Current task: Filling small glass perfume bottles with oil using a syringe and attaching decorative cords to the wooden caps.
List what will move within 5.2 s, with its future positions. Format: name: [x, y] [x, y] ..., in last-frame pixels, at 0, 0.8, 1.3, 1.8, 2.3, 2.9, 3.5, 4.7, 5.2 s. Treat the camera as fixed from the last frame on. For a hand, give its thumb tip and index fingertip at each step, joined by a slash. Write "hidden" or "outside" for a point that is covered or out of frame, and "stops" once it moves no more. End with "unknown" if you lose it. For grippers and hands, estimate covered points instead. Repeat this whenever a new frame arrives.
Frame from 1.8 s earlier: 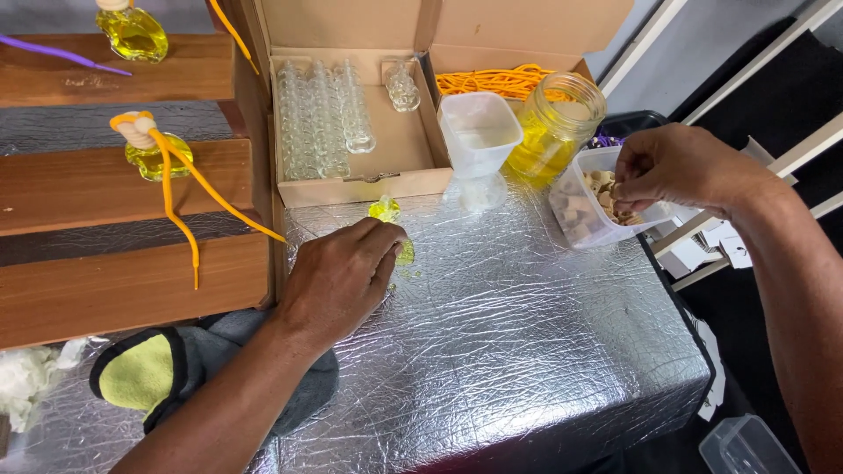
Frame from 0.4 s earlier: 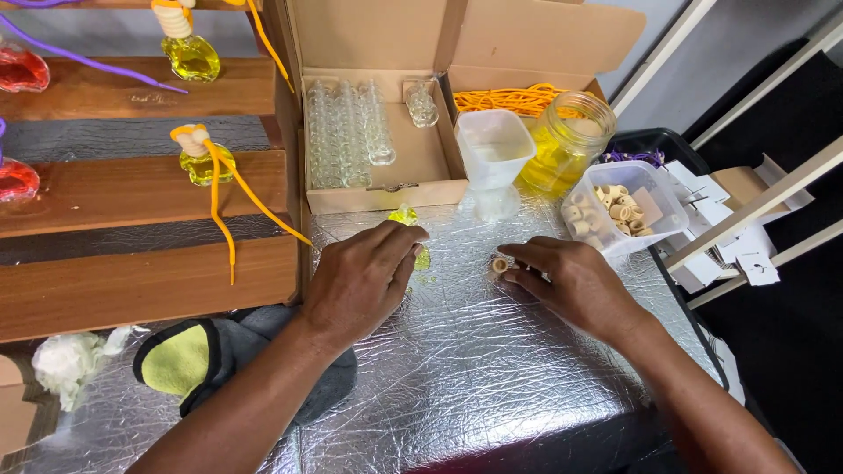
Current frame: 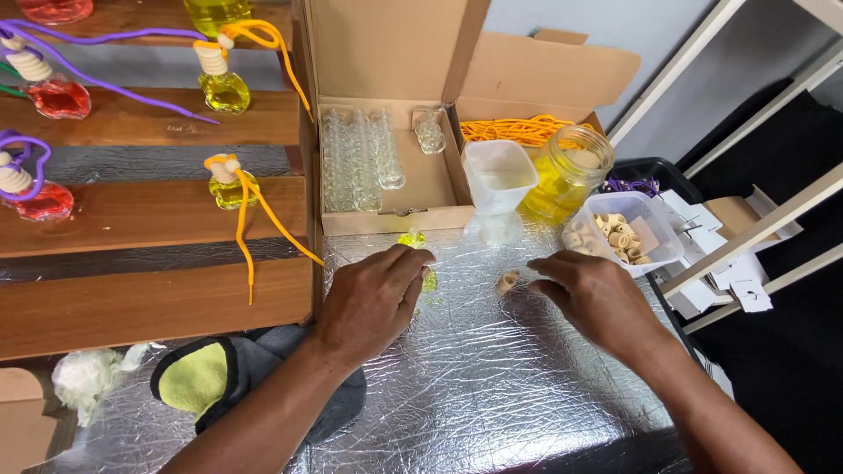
ribbed wooden bottle cap: [507, 282] [507, 282] [507, 282] [507, 282] [507, 282] [481, 263] [446, 238] [414, 244] [414, 246]
orange cord: hidden hidden [490, 92] [561, 39] [644, 230] [605, 300] [575, 357] [539, 294] [537, 293]
left hand: [421, 269]/[434, 258] [423, 284]/[436, 276] [426, 276]/[436, 270] [425, 273]/[435, 273] [450, 287]/[448, 283] [494, 303]/[512, 295] [442, 241]/[443, 209] [416, 251]/[420, 234] [414, 253]/[418, 236]
right hand: [538, 286]/[526, 272] [480, 137]/[475, 137] [505, 84]/[494, 89] outside [807, 62]/[793, 76] [634, 218]/[634, 209] [502, 223]/[496, 217] [443, 251]/[436, 251] [440, 252]/[434, 253]

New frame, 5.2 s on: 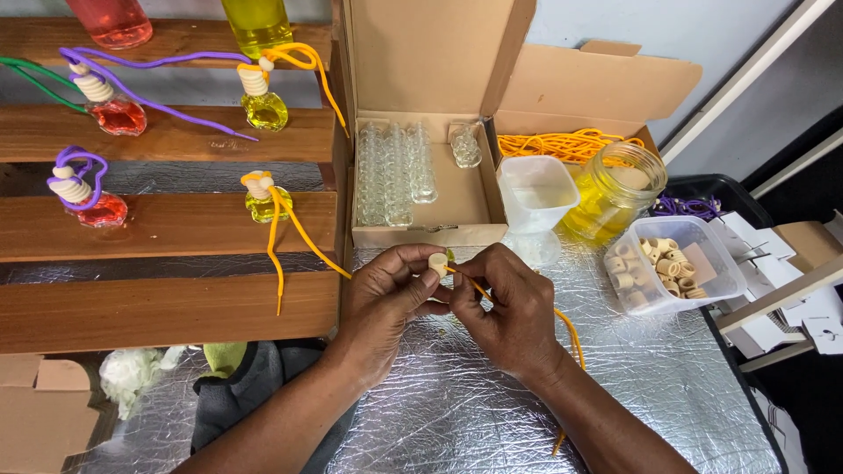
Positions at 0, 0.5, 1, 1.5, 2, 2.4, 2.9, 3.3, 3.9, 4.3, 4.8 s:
orange cord: [566, 323] [568, 322] [569, 326] [569, 331] [564, 335] [565, 440] [506, 384] [467, 346] [463, 362] [464, 378] [466, 376]
right hand: [464, 272]/[457, 273] [458, 265]/[445, 268] [449, 268]/[438, 258] [458, 267]/[446, 267] [456, 271]/[445, 275] [454, 270]/[446, 272] [455, 273]/[451, 268] [458, 270]/[452, 274] [460, 272]/[454, 278] stops

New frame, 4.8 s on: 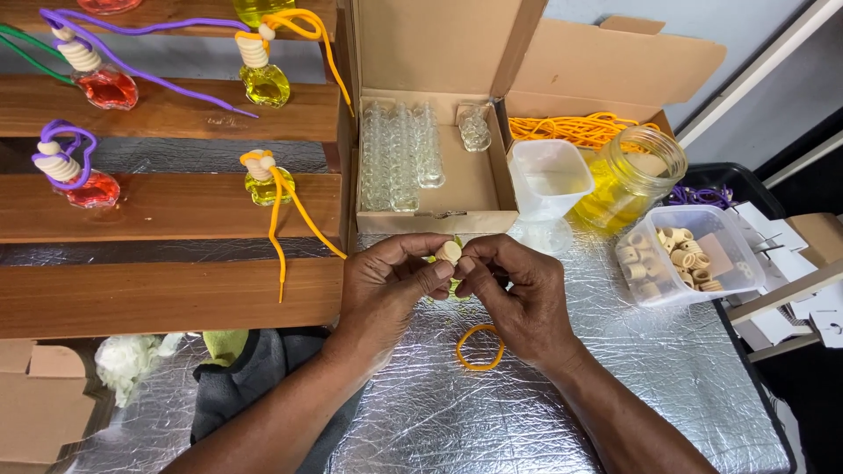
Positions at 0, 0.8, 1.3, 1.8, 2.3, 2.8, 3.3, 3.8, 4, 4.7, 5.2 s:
ribbed wooden bottle cap: [449, 252] [452, 251] [441, 247] [444, 255] [452, 252] [451, 255] [451, 256] [454, 258] [454, 260] [457, 265] [462, 270]
orange cord: [473, 366] [473, 364] [478, 365] [476, 369] [476, 370] [477, 369] [479, 368] [479, 370] [479, 371] [484, 367] [490, 366]
left hand: [451, 264]/[447, 242] [453, 265]/[447, 237] [442, 258]/[444, 229] [456, 272]/[446, 234] [450, 264]/[446, 235] [456, 268]/[445, 239] [457, 268]/[447, 242] [457, 272]/[451, 245] [454, 271]/[450, 246] [440, 261]/[443, 253] [441, 265]/[447, 265]
right hand: [463, 260]/[456, 267] [467, 252]/[462, 258] [481, 250]/[478, 260] [471, 265]/[468, 269] [477, 261]/[474, 272] [467, 258]/[460, 264] [465, 257]/[455, 261] [462, 266]/[456, 255] [460, 267]/[452, 250] [466, 275]/[454, 256] [456, 288]/[455, 260]

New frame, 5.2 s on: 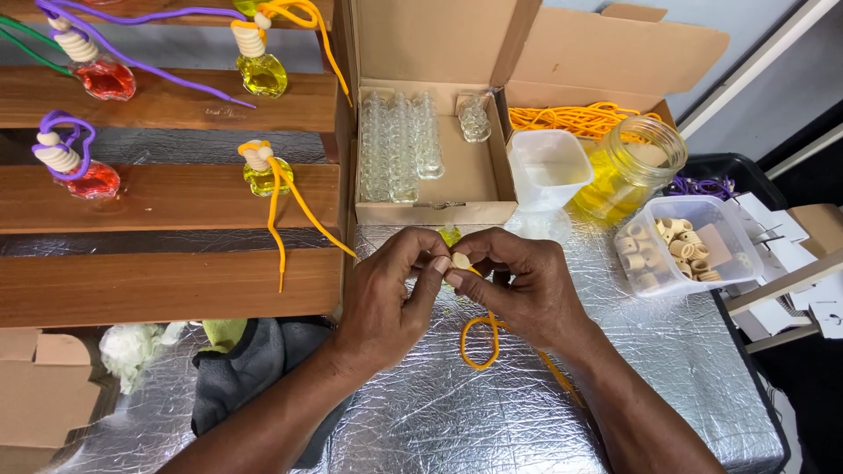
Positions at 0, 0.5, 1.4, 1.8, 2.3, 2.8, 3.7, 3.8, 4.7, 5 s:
ribbed wooden bottle cap: [460, 262] [504, 234] [562, 204] [567, 200] [487, 281] [457, 265] [375, 194] [372, 193] [352, 180] [369, 201]
orange cord: [487, 355] [503, 271] [496, 237] [498, 288] [473, 295] [482, 271] [414, 249] [410, 248] [397, 243] [414, 243]
left hand: [439, 257]/[445, 257] [380, 209]/[390, 212] [365, 254]/[368, 254] [403, 344]/[401, 344] [442, 266]/[447, 243] [455, 282]/[462, 251] [387, 205]/[371, 179] [386, 201]/[366, 173] [362, 188]/[347, 167] [374, 208]/[364, 182]
right hand: [454, 279]/[453, 252] [493, 243]/[494, 234] [556, 205]/[553, 201] [560, 202]/[558, 205] [479, 300]/[473, 266] [485, 287]/[474, 254] [425, 327]/[404, 350] [418, 327]/[402, 353] [417, 339]/[417, 367] [442, 321]/[443, 350]

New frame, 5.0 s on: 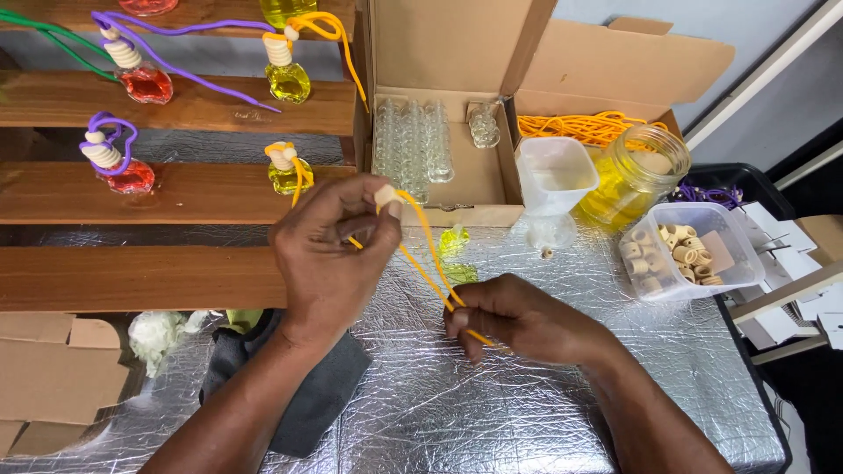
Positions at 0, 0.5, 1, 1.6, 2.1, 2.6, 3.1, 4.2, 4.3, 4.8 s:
ribbed wooden bottle cap: [387, 199] [434, 279] [512, 373] [527, 342] [495, 342] [513, 365] [521, 376] [522, 375] [523, 375] hidden
orange cord: [428, 240] [494, 265] [520, 321] [488, 345] [471, 298] [479, 306] [484, 323] [490, 322] [487, 321] [476, 270]
left hand: [391, 206]/[383, 182] [424, 294]/[440, 261] [470, 367]/[463, 329] [490, 317]/[488, 310] [474, 278]/[479, 278] [458, 265]/[463, 263] [461, 267]/[465, 251] [462, 263]/[463, 256] [459, 263]/[459, 253] [458, 260]/[456, 261]
right hand: [452, 315]/[453, 343] [552, 240]/[537, 259] [526, 271]/[512, 265] [476, 291]/[478, 289] [483, 266]/[469, 253] [477, 259]/[467, 268] [461, 273]/[450, 275] [467, 260]/[458, 262] [467, 261]/[453, 262] [461, 270]/[460, 261]

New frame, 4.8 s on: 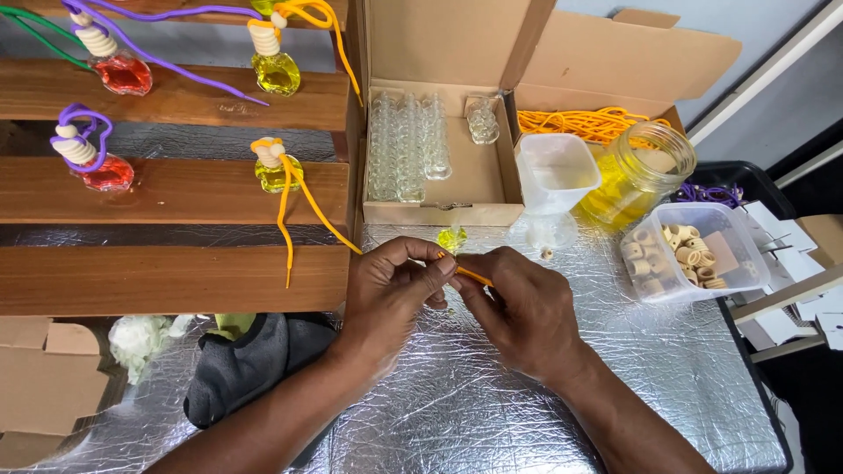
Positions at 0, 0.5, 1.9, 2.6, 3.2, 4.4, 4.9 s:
ribbed wooden bottle cap: hidden hidden hidden hidden [641, 280] [633, 283] [623, 285]
orange cord: [472, 274] [570, 226] [702, 216] [696, 216] [719, 212] [707, 206] [685, 206]
left hand: [453, 263]/[451, 264] [469, 297]/[485, 287] [528, 261]/[531, 270] [506, 246]/[516, 251] [503, 255]/[517, 256] [401, 251]/[424, 242] [418, 242]/[434, 230]
right hand: [456, 275]/[455, 265] [551, 208]/[544, 212] [697, 185]/[693, 190] [692, 186]/[687, 191] [724, 182]/[715, 187] [700, 176]/[699, 189] [676, 179]/[676, 187]

